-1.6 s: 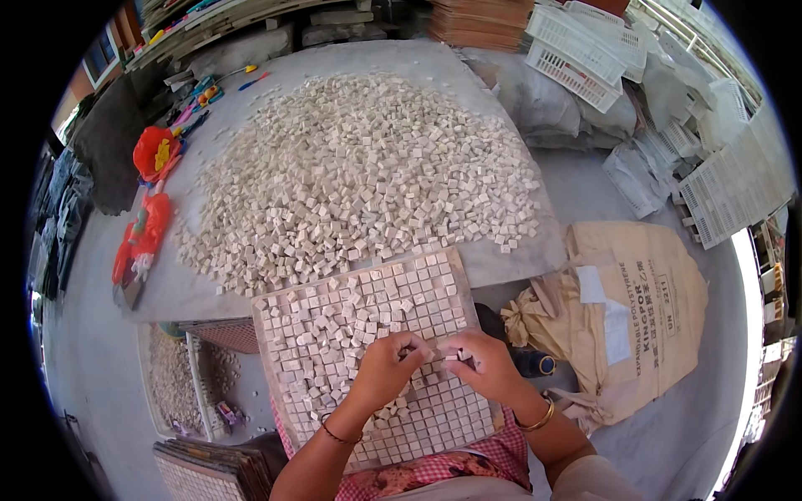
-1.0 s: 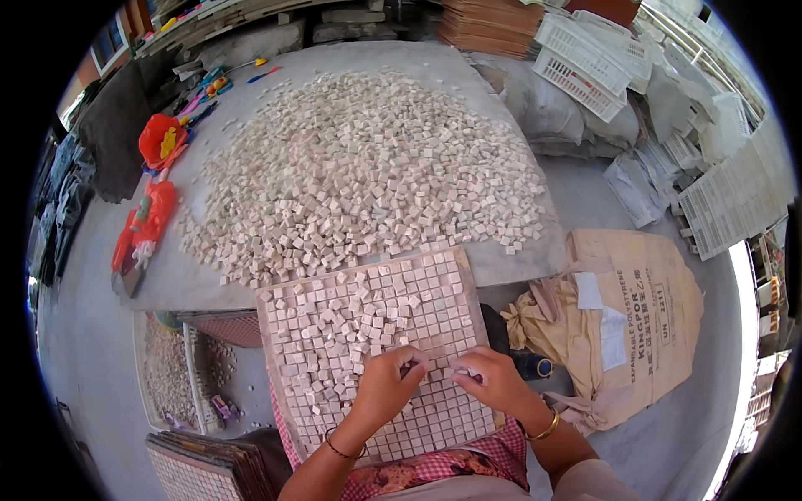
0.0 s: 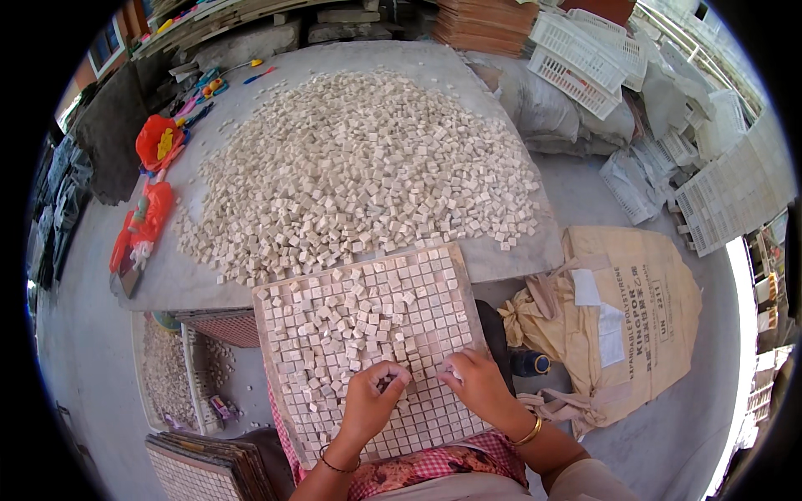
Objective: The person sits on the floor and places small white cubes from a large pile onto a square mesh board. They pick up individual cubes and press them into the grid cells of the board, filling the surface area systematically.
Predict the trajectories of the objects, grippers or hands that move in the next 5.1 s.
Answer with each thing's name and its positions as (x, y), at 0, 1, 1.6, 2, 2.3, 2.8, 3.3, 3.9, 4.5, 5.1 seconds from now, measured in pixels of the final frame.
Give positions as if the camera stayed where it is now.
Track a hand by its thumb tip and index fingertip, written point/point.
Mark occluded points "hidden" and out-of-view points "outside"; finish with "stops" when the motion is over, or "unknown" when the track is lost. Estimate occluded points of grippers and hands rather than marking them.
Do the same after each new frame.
handful of small white cubes: (447, 369) hidden hidden hidden (446, 332) hidden hidden (444, 339) (445, 336) hidden
left hand: (406, 375)/(407, 379) (401, 377)/(404, 379) (391, 374)/(393, 375) (395, 367)/(395, 361) (407, 362)/(409, 355) (419, 343)/(416, 341) (398, 336)/(395, 333) (415, 377)/(413, 371) (414, 368)/(415, 359) (417, 362)/(411, 360)
right hand: (440, 377)/(448, 366) (452, 369)/(451, 363) (431, 379)/(431, 368) (415, 352)/(416, 340) (438, 335)/(440, 332) (439, 347)/(438, 341) (423, 363)/(420, 353) (435, 344)/(436, 335) stops

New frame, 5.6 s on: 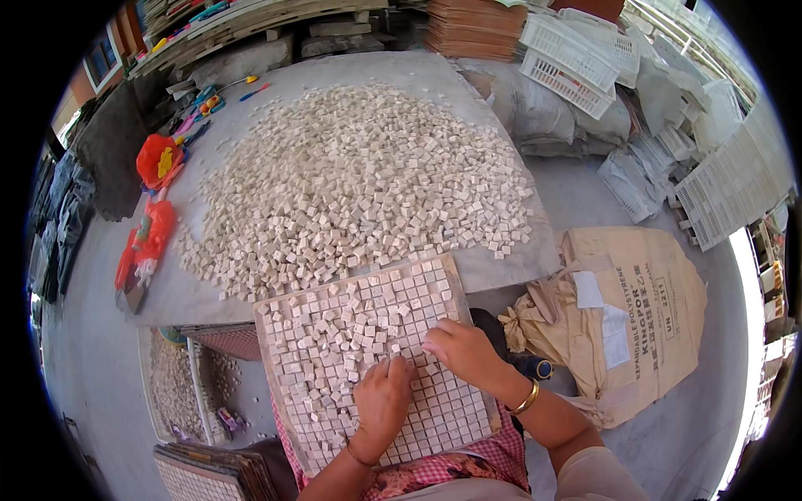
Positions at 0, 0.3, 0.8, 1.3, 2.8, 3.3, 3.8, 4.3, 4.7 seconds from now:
handful of small white cubes: hidden (356, 384) (343, 397) hidden (330, 426) (330, 427) (334, 429) (356, 401) hidden
handful of small white cubes: hidden hidden hidden hidden hidden (446, 338) (456, 317) (467, 295) (475, 277)
left hand: (407, 370)/(402, 369) (371, 374)/(366, 373) (358, 387)/(357, 387) (405, 382)/(404, 368) (327, 421)/(333, 410) (328, 424)/(333, 411) (328, 419)/(336, 417) (357, 387)/(365, 390) (384, 358)/(390, 360)
right hand: (427, 350)/(433, 343) (422, 370)/(423, 355) (410, 373)/(404, 355) (414, 355)/(409, 346) (400, 342)/(411, 338) (435, 325)/(427, 329) (434, 305)/(433, 309) (423, 306)/(423, 300) (475, 263)/(458, 268)

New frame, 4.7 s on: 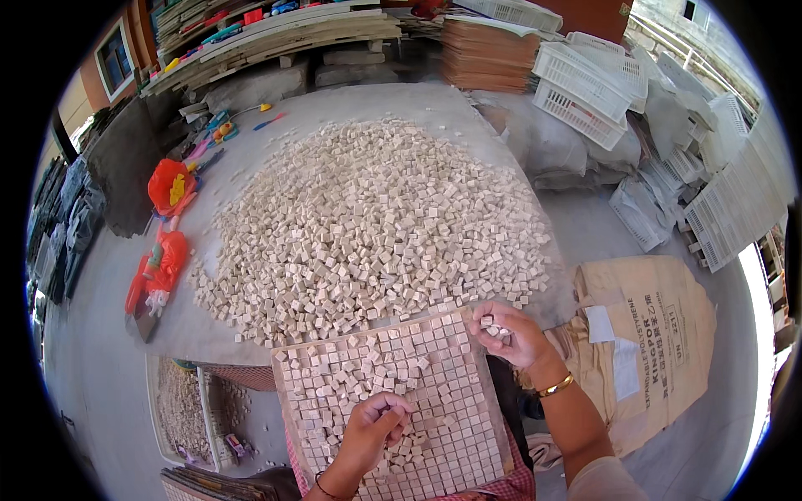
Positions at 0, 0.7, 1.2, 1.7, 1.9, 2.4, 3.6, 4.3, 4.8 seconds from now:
handful of small white cubes: hidden hidden hidden (419, 383) (376, 398) (367, 441) (410, 471) hidden hidden
handful of small white cubes: (494, 329) (499, 340) (502, 348) (488, 362) (481, 362) (466, 362) (414, 457) hidden hidden
left hand: (403, 408)/(409, 410) (434, 370)/(437, 360) (438, 375)/(439, 362) (430, 383)/(428, 379) (395, 395)/(389, 395) (386, 435)/(381, 434) (401, 455)/(416, 449) (153, 447)/(174, 444) (310, 424)/(312, 416)
right hand: (494, 316)/(477, 320) (450, 327)/(455, 324) (501, 329)/(488, 341) (475, 368)/(470, 367) (459, 380)/(457, 367) (461, 365)/(462, 357) (416, 449)/(406, 449) (429, 436)/(427, 428) (458, 413)/(456, 400)

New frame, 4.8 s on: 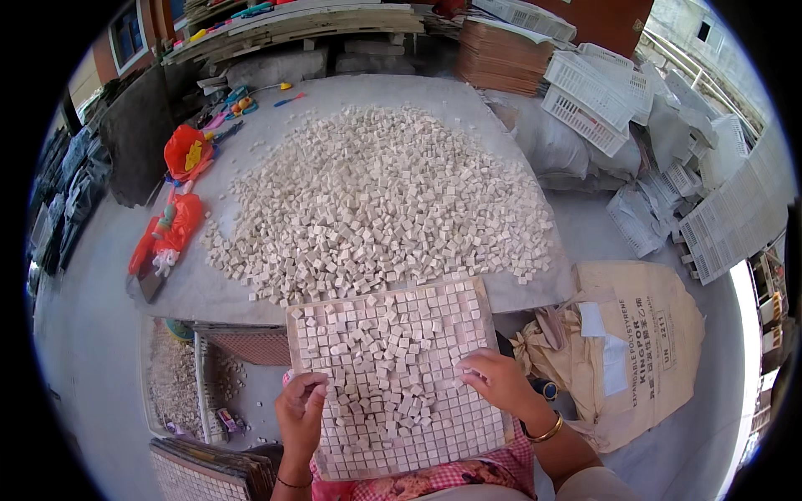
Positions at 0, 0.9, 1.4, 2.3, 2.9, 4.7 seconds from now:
left hand: (320, 385)/(321, 378) (414, 416)/(416, 411) (419, 422)/(422, 412) (309, 408)/(299, 383) (303, 398)/(299, 377) (395, 424)/(398, 412)
right hand: (464, 378)/(463, 366) (489, 382)/(491, 374) (500, 362)/(505, 343) (480, 368)/(498, 352) (458, 370)/(481, 361) (438, 404)/(430, 398)

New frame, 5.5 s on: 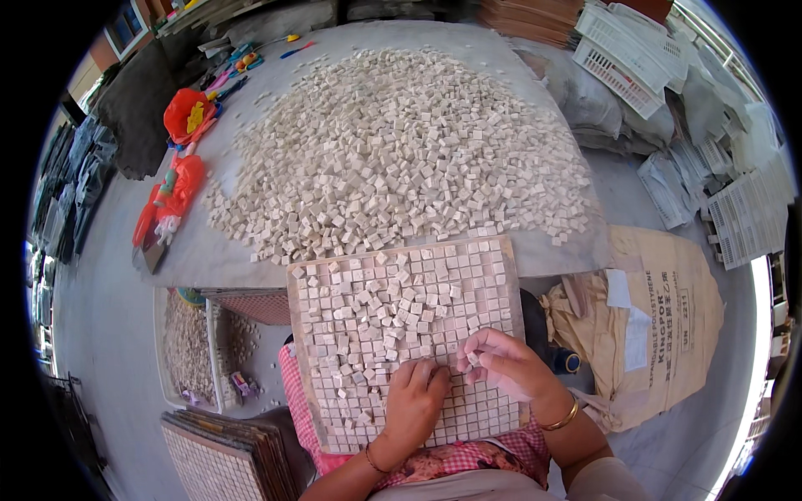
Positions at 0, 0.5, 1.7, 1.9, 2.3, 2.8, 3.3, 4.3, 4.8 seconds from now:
small white cube: (474, 359) (487, 348) hidden hidden hidden hidden hidden hidden hidden
left hand: (443, 385)/(446, 373) (422, 376)/(417, 372) (423, 406)/(427, 394) (429, 405)/(435, 391) (429, 404)/(430, 395) (402, 348)/(397, 351) (422, 339)/(429, 326) (411, 335)/(409, 330) (418, 353)/(421, 345)
right hand: (478, 354)/(465, 352) (485, 351)/(480, 348) (454, 380)/(457, 373) (453, 381)/(456, 374) (445, 374)/(447, 367) (476, 361)/(469, 354) (447, 335)/(447, 327) (449, 333)/(439, 328) (451, 335)/(450, 331)

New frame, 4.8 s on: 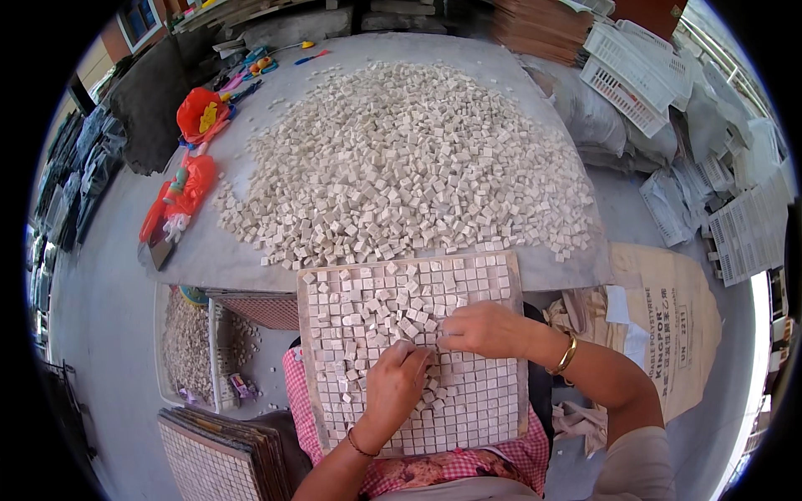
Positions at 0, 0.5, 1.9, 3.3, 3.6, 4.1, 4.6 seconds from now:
left hand: (424, 361)/(427, 354) (419, 362)/(424, 352) (426, 354)/(428, 347) (367, 354)/(377, 354) (338, 369)/(345, 370) (381, 401)/(377, 393) (389, 395)/(383, 389)
right hand: (456, 345)/(456, 341) (458, 341)/(462, 336) (454, 345)/(457, 341) (457, 335)/(460, 329) (459, 334)/(459, 330) (441, 360)/(445, 354) (407, 409)/(406, 400)

